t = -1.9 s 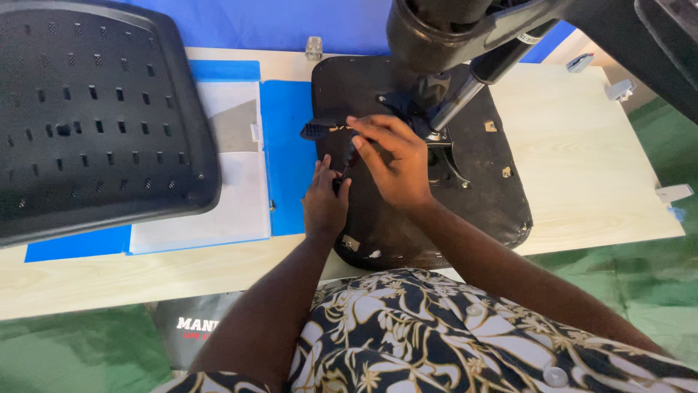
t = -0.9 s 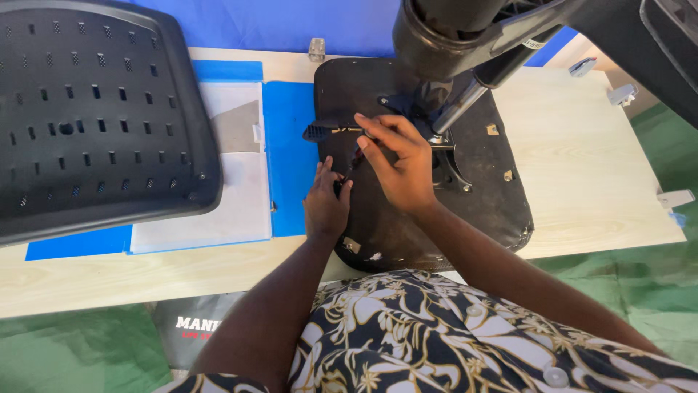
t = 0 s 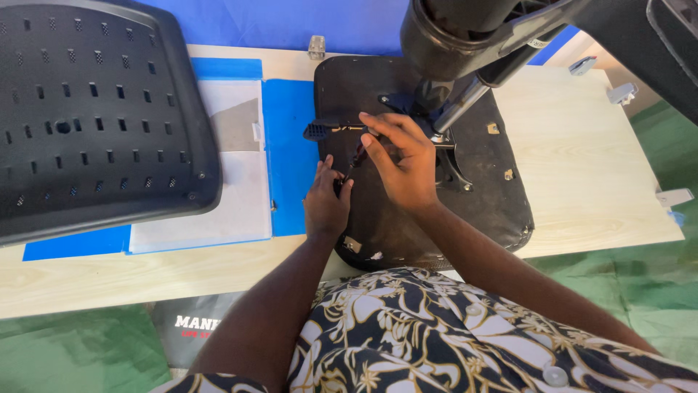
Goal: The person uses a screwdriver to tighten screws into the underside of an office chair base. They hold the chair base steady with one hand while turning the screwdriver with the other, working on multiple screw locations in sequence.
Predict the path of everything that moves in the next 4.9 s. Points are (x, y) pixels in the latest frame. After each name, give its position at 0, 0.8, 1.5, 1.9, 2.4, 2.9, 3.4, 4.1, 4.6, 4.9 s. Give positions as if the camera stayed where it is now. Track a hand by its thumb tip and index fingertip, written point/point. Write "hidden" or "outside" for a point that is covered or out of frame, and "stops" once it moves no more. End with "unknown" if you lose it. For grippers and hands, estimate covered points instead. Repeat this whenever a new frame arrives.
screwdriver with dark red and black handle: (359, 154) (360, 155) (367, 153) (359, 163) (365, 169) (371, 168) (369, 173) (369, 172) (373, 175) (394, 180)
right hand: (367, 139)/(363, 115) (369, 140)/(368, 117) (373, 148)/(374, 132) (365, 167)/(379, 156) (374, 179)/(386, 158) (370, 172)/(400, 167) (376, 182)/(390, 165) (380, 187)/(389, 167) (372, 180)/(394, 181) (394, 198)/(412, 191)

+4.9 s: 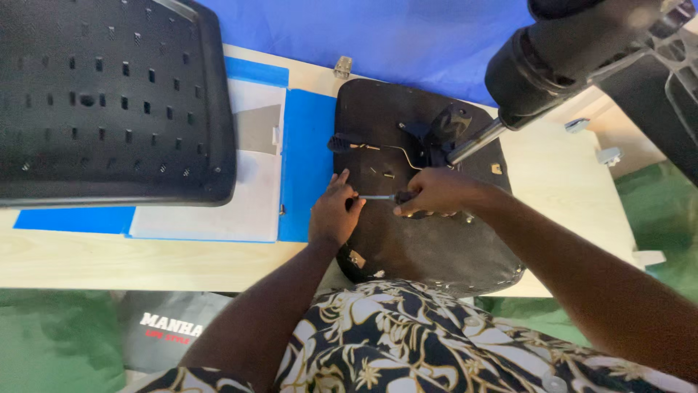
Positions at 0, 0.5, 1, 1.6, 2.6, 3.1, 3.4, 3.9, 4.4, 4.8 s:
screwdriver with dark red and black handle: (399, 198) (409, 108) (392, 128) (388, 139) (409, 145) (411, 122) (396, 122) stops
small metal screw: hidden hidden hidden (361, 162) hidden hidden hidden hidden (375, 163) (377, 163)
left hand: (362, 202)/(350, 199) (371, 208)/(366, 205) (382, 225)/(376, 221) (361, 161)/(355, 154) (371, 161)/(366, 160) (372, 157)/(382, 155) (388, 165)/(383, 156) (367, 164)/(370, 157) (370, 164)/(374, 159) (370, 169)/(373, 158)
right hand: (398, 214)/(415, 210) (400, 131)/(419, 136) (391, 160)/(399, 154) (387, 176)/(389, 173) (408, 178)/(408, 182) (397, 162)/(403, 160) (388, 167)/(392, 161) (383, 163)/(390, 158) stops

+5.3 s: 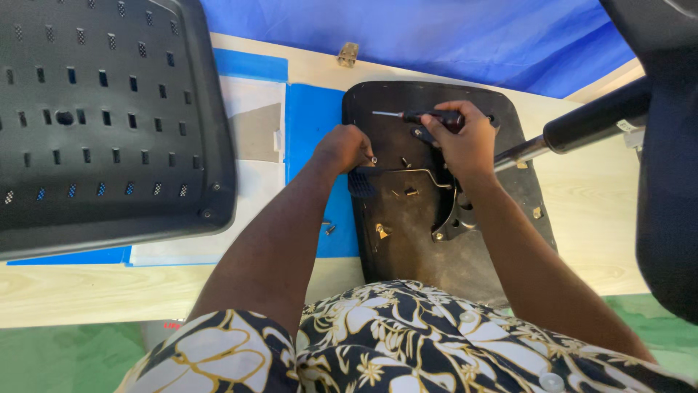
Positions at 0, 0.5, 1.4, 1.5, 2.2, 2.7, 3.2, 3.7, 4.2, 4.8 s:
screwdriver with dark red and black handle: (418, 116) (423, 119) (409, 135) (409, 135) (404, 136) (403, 136) (402, 131) stops
right hand: (425, 122)/(438, 113) (440, 102)/(446, 90) (413, 119)/(424, 89) (429, 117)/(427, 88) (413, 123)/(425, 89) (415, 125)/(424, 100) (424, 119)/(418, 93) (427, 119)/(417, 90) (425, 117)/(418, 90) (419, 115)/(423, 83)

